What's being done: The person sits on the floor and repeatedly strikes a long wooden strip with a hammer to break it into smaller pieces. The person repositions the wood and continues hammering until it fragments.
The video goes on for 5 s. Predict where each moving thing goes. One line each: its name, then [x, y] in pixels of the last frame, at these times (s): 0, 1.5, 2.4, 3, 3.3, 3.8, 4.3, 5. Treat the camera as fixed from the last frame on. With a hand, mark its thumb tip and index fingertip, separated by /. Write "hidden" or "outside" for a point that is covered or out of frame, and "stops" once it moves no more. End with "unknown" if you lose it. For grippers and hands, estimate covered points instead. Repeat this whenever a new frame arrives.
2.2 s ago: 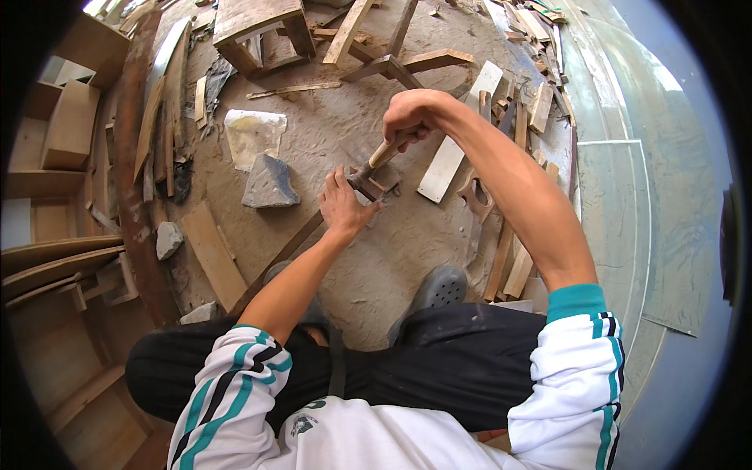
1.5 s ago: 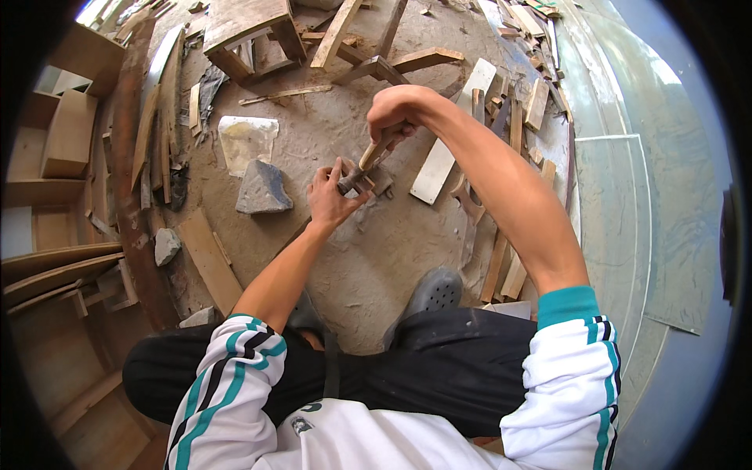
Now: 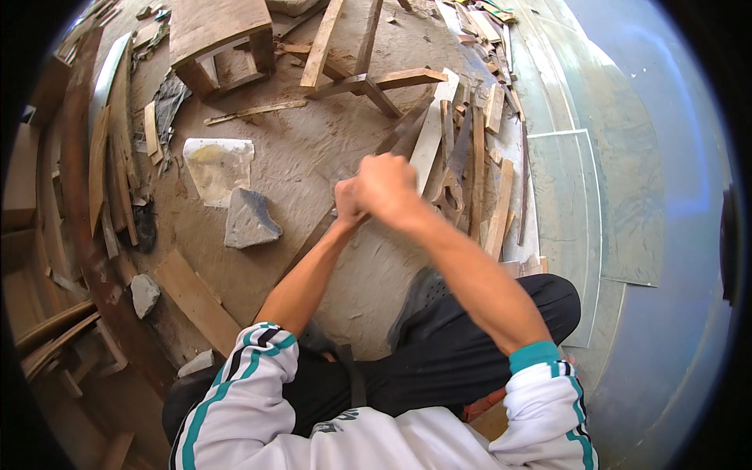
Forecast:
claw hammer with wooden handle: [362, 194] [356, 188] [362, 185] [360, 184] [357, 188] [327, 192] [323, 188] [321, 193]
long flat metal bar: [447, 153] [447, 153] [473, 184] [470, 164] [443, 153] [371, 183] [421, 151] [410, 133]
left hand: [386, 193]/[377, 185] [379, 186]/[364, 197] [378, 187]/[372, 189] [374, 189]/[370, 189] [369, 186]/[362, 192] [350, 185]/[341, 197] [341, 185]/[338, 192] [344, 184]/[337, 195]
right hand: [363, 185]/[370, 181] [438, 209]/[457, 198] [463, 227]/[473, 227] [445, 219]/[449, 218] [441, 210]/[447, 205] [420, 224]/[424, 209] [426, 211]/[433, 194] [420, 223]/[427, 207]

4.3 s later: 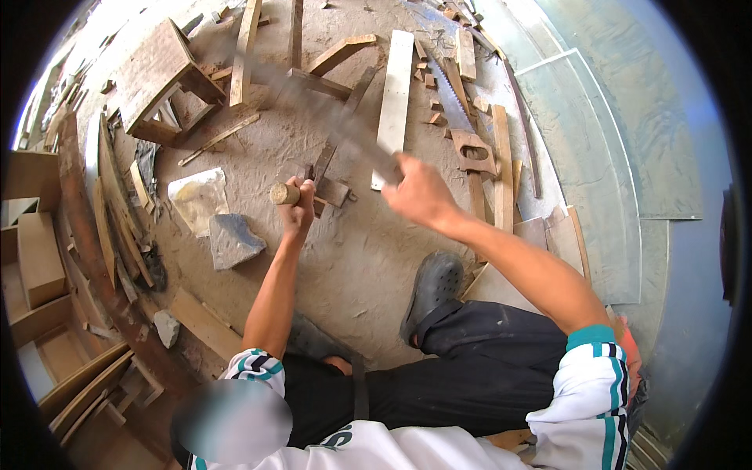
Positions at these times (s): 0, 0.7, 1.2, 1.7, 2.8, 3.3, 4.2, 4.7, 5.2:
claw hammer with wooden handle: [288, 195] [287, 200] [287, 202] [282, 210] [284, 213] [277, 217] [292, 214] [303, 213] [303, 195]
long flat metal bar: [347, 127] [331, 113] [320, 103] [296, 136] [342, 122] [283, 256] [393, 155] [377, 153] [377, 153]
left hand: [304, 186]/[305, 194] [306, 185]/[304, 197] [311, 187]/[307, 201] [303, 192]/[299, 206] [310, 198]/[300, 210] [305, 200]/[293, 210] [309, 200]/[300, 194] [315, 217]/[290, 195] [317, 210]/[292, 195]
right hand: [386, 188]/[393, 168] [382, 204]/[387, 184] [338, 139]/[355, 124] [334, 171]/[336, 164] [350, 225]/[352, 200] [344, 277]/[330, 243] [394, 199]/[398, 159] [298, 220]/[293, 198] [295, 210]/[293, 189]

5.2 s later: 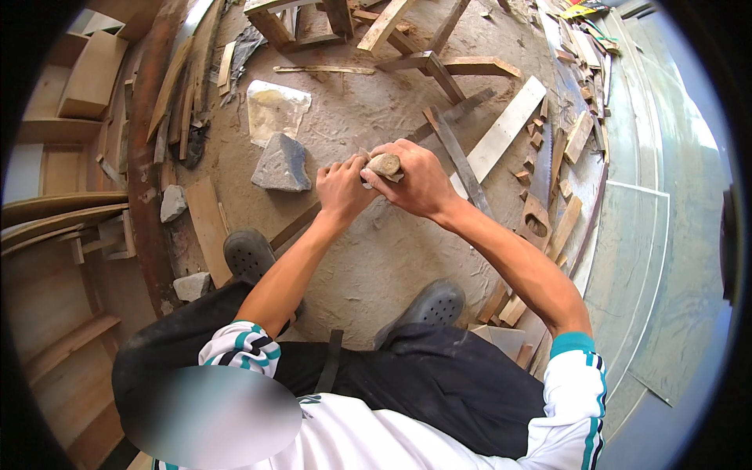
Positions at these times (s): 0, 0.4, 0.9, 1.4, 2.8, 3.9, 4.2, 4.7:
claw hammer with wooden handle: [382, 168] [379, 170] [372, 176] [370, 174] [359, 174] [335, 181] stops
long flat metal bar: [465, 170] [465, 170] [465, 170] [465, 170] [477, 192] [397, 184] [405, 190] [464, 151]
left hand: [379, 186]/[366, 159] [380, 179]/[370, 155] [378, 183]/[375, 152] [362, 194]/[350, 163] [386, 178]/[369, 179] [372, 185]/[357, 180] [368, 187]/[353, 181] [364, 187]/[355, 182]
right hand: [367, 176]/[376, 156] [361, 180]/[371, 158] [363, 180]/[366, 160] [360, 181]/[370, 160] [465, 210]/[486, 196] [392, 229]/[406, 215] [400, 211]/[410, 191] [411, 198]/[421, 180]

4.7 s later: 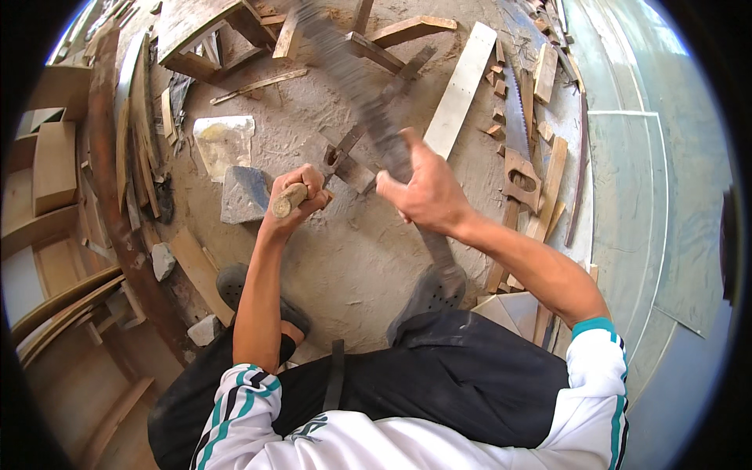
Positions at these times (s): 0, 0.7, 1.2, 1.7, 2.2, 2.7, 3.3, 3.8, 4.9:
claw hammer with wooden handle: [293, 197] [301, 187] [318, 117] [339, 96] [315, 150] [316, 155] [315, 130] [314, 132] [342, 113]
long dark wooden strip: [348, 143] [348, 143] [356, 152] [346, 155] [356, 148] [356, 139] [338, 163] stops
long flat metal bar: [394, 147] [467, 167] [458, 149] stops
small reddish wood block: [325, 197] [325, 197] [325, 197] [325, 197] [325, 197] [325, 197] [325, 197] [325, 199] [431, 232]
short pale wooden plank: [545, 73] [545, 73] [545, 73] [545, 73] [545, 73] [545, 73] [545, 73] [545, 73] [556, 93]
left hand: [326, 196]/[314, 195] [335, 169]/[312, 187] [345, 109]/[334, 129] [363, 98]/[351, 115] [343, 135]/[338, 156] [342, 150]/[333, 155] [345, 143]/[331, 159] [347, 140]/[328, 158] [356, 136]/[333, 149]
right hand: [371, 199]/[377, 176] [468, 187]/[479, 171] [438, 170]/[449, 141] [394, 129]/[396, 115] [362, 173]/[370, 166] [373, 190]/[387, 160] [367, 186]/[376, 170] [330, 211]/[338, 190] [550, 97]/[548, 109]

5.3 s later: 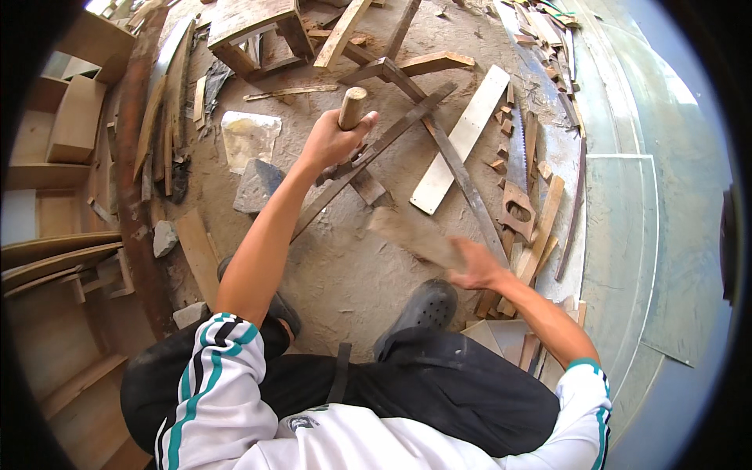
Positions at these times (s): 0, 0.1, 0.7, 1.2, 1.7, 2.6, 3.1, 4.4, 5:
claw hammer with wooden handle: [349, 117] [352, 112] [345, 117] [338, 128] [339, 125] [338, 128] [341, 140] [334, 162] [319, 178]
long dark wooden strip: [336, 188] [332, 189] [334, 185] [332, 169] [326, 158] [325, 160] [380, 133] stops
long flat metal bar: [458, 170] [458, 170] [458, 170] [458, 170] [458, 170] [458, 170] [458, 170] [380, 168] [362, 172]
short pale wooden plank: [417, 237] [376, 240] [362, 187] [359, 185] [345, 189] [346, 187] [354, 186] stops
left hand: [376, 117]/[356, 141] [378, 113]/[359, 136] [375, 101]/[359, 124] [366, 114]/[350, 138] [369, 113]/[353, 136] [367, 119]/[355, 138] [371, 142]/[353, 155] [357, 173]/[346, 177] [346, 189]/[333, 187]
right hand: [448, 270]/[448, 234] [412, 272]/[409, 236] [364, 207]/[377, 184] [366, 210]/[374, 181] [353, 215]/[363, 185] [356, 213]/[366, 182] [389, 198]/[406, 173] [407, 182]/[416, 181] [387, 221]/[384, 197]

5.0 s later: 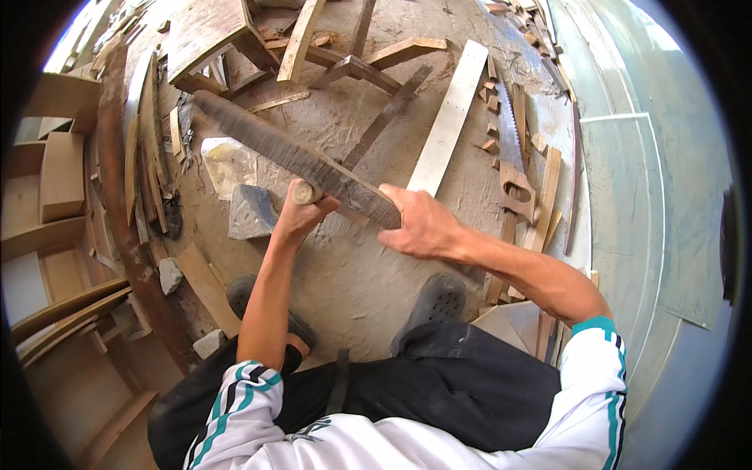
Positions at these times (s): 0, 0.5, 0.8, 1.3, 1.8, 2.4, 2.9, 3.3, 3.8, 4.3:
claw hammer with wooden handle: [308, 193] [309, 196] [309, 201] [272, 209] [244, 235] [259, 221] [326, 178] [359, 180] [353, 158] [390, 199]
long flat metal bar: [347, 188] [398, 124] [388, 131] [318, 236] [403, 166] [447, 190] stops
thin metal nail: hidden hidden hidden hidden hidden [324, 186] [403, 139] hidden hidden hidden
left hand: [338, 199]/[324, 200] [337, 199]/[324, 201] [340, 202]/[332, 201] [303, 211]/[289, 219] [238, 224]/[232, 243] [223, 213]/[228, 229] [301, 153]/[296, 175] [348, 150]/[339, 170] [359, 121]/[362, 143] [394, 170]/[383, 185]
right hand: [383, 230]/[377, 203] [397, 196]/[393, 167] [393, 198]/[395, 162] [362, 257]/[354, 233] [422, 191]/[428, 181] [393, 190]/[391, 161] [412, 145]/[410, 149] [481, 124]/[479, 131] [380, 190]/[367, 156] [399, 223]/[398, 206]

